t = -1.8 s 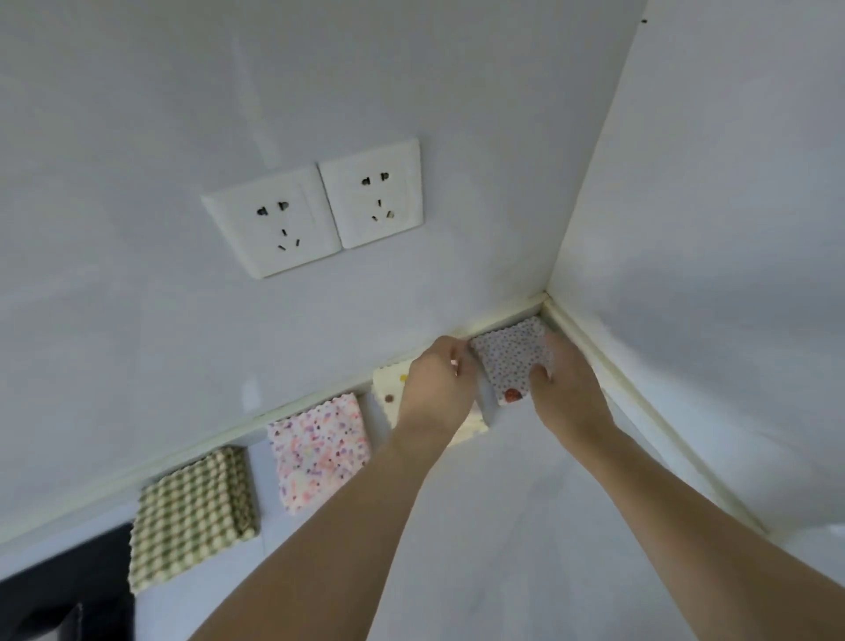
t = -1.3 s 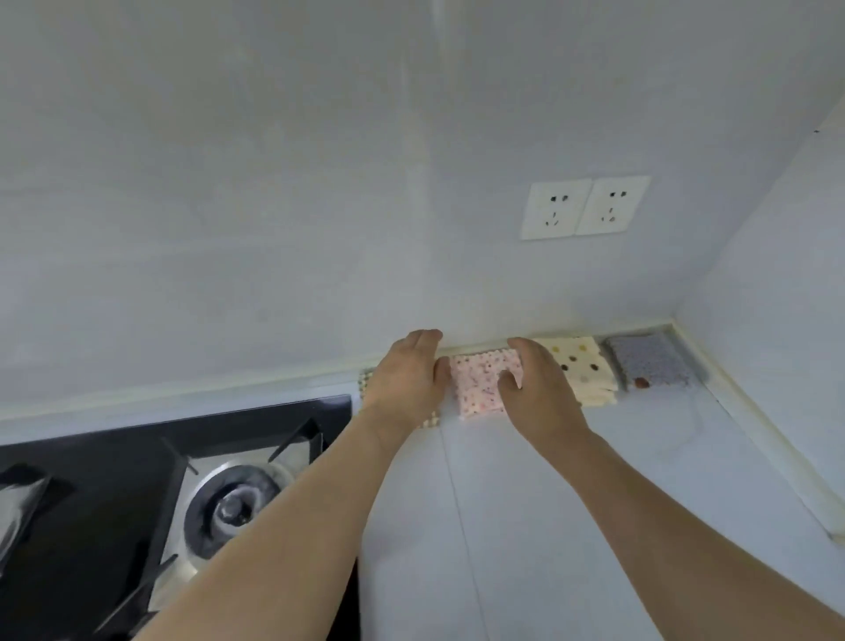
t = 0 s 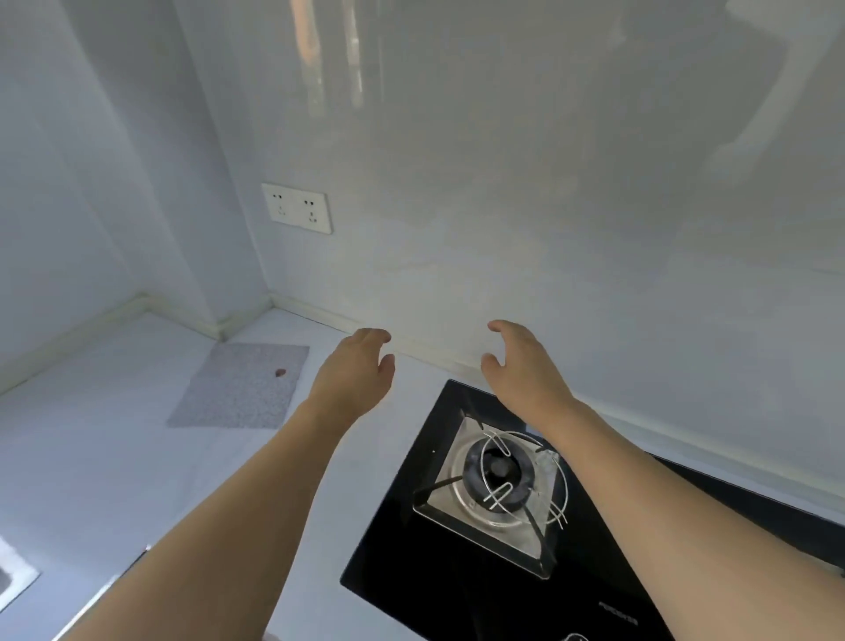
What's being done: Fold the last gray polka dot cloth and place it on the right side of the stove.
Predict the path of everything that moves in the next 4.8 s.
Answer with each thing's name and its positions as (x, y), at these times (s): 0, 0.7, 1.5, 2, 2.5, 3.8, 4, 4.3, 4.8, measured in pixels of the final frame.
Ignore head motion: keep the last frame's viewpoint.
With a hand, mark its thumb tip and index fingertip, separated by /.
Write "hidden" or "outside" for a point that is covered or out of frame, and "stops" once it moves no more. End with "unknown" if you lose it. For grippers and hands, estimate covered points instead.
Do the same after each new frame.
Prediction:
gray polka dot cloth: (242, 385) (242, 385) (235, 426) (189, 570) (282, 488) (276, 503) (281, 502) (268, 504) (256, 496)
left hand: (388, 351)/(385, 331) (205, 389)/(215, 382) (184, 432)/(195, 431) (117, 500)/(118, 506) (211, 422)/(220, 428) (200, 498)/(205, 502) (205, 489)/(216, 496) (194, 488)/(190, 509) (189, 472)/(181, 491)
right hand: (487, 354)/(489, 321) (253, 383)/(257, 382) (234, 436)/(234, 438) (204, 512)/(194, 522) (320, 447)/(316, 436) (307, 550)/(310, 531) (318, 539)/(308, 524) (310, 511)/(298, 510) (285, 529)/(288, 529)

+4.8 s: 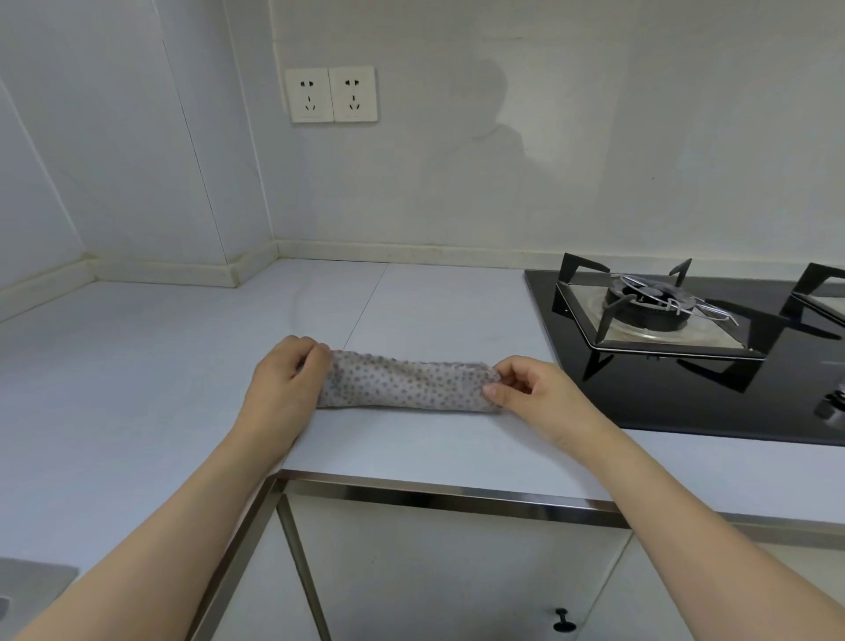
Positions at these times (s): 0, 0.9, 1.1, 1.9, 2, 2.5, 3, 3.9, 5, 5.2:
gray polka dot cloth: (407, 383) (417, 362) (418, 350) (420, 383) (411, 387) (399, 396) (407, 390) (399, 392) (408, 396) (411, 407)
left hand: (322, 347)/(315, 378) (332, 312)/(332, 321) (328, 305)/(323, 312) (339, 333)/(314, 367) (332, 337)/(311, 371) (338, 351)/(361, 344) (396, 397)/(380, 361) (313, 370)/(323, 379) (336, 398)/(324, 394) (312, 415)/(333, 396)
right hand: (481, 390)/(484, 388) (526, 317)/(514, 312) (536, 304)/(525, 307) (536, 307)/(528, 308) (522, 321)/(510, 313) (432, 366)/(432, 346) (439, 366)/(435, 342) (406, 376)/(405, 345) (363, 505)/(384, 454) (378, 505)/(403, 470)

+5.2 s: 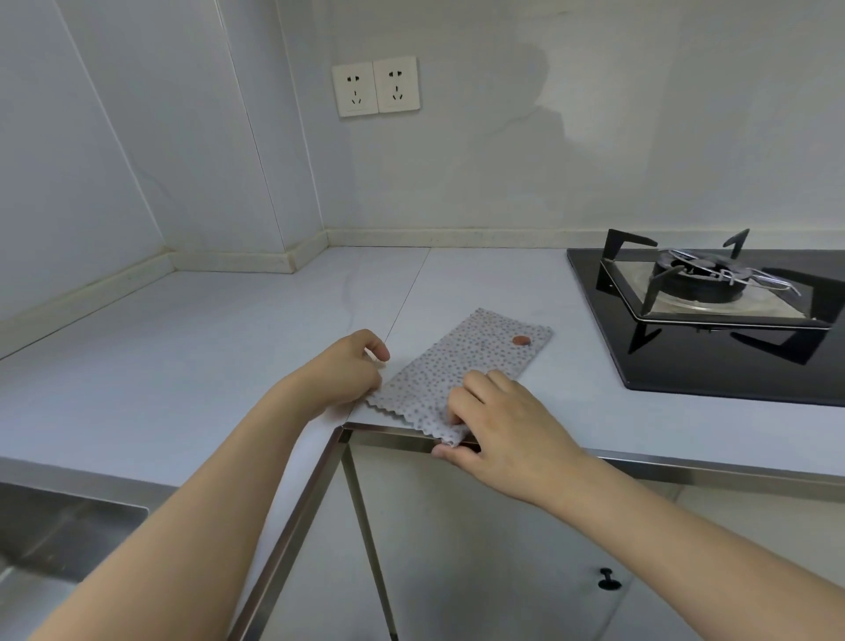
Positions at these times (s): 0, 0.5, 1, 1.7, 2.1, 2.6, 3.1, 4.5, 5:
gray polka dot cloth: (459, 370) (475, 373) (487, 377) (505, 360) (515, 354) (508, 346) (515, 355) (578, 294) (569, 199)
left hand: (370, 378)/(388, 362) (423, 437)/(423, 410) (434, 356)/(435, 372) (491, 311)/(476, 327) (548, 365)/(512, 355) (517, 373)/(515, 355) (505, 365)/(498, 364) (538, 233)/(539, 262) (535, 159)/(534, 186)
right hand: (433, 453)/(454, 424) (488, 416)/(482, 417) (516, 377)/(515, 388) (546, 328)/(554, 340) (544, 334)/(549, 333) (556, 336)/(575, 329) (554, 334)/(575, 327) (636, 230)/(629, 255) (610, 153)/(602, 179)

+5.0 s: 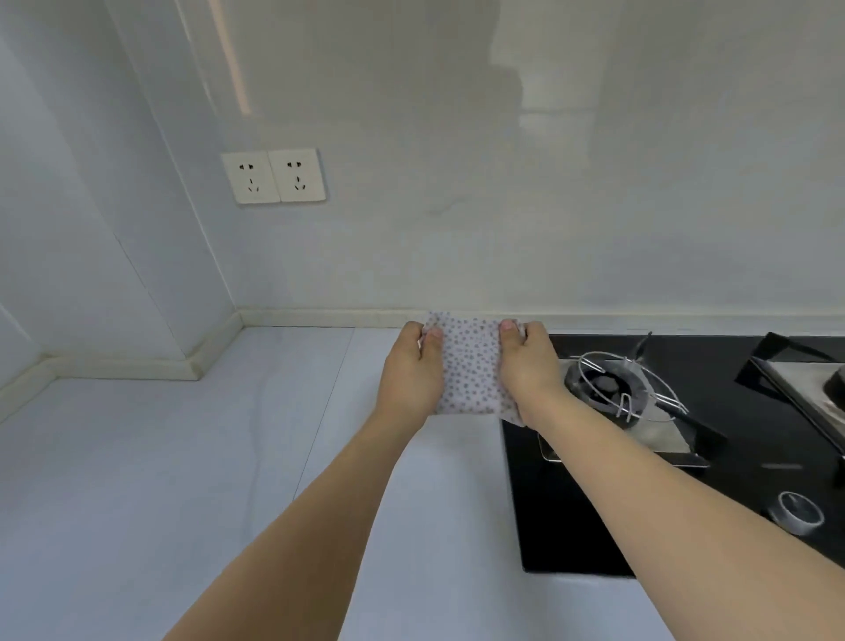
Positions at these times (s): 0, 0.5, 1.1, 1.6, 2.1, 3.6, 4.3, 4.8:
gray polka dot cloth: (470, 365) (675, 333) outside outside outside outside outside outside
left hand: (433, 326)/(434, 352) (628, 269)/(631, 298) outside outside outside outside outside outside
right hand: (509, 315)/(505, 333) (730, 272)/(709, 307) outside outside outside outside outside outside

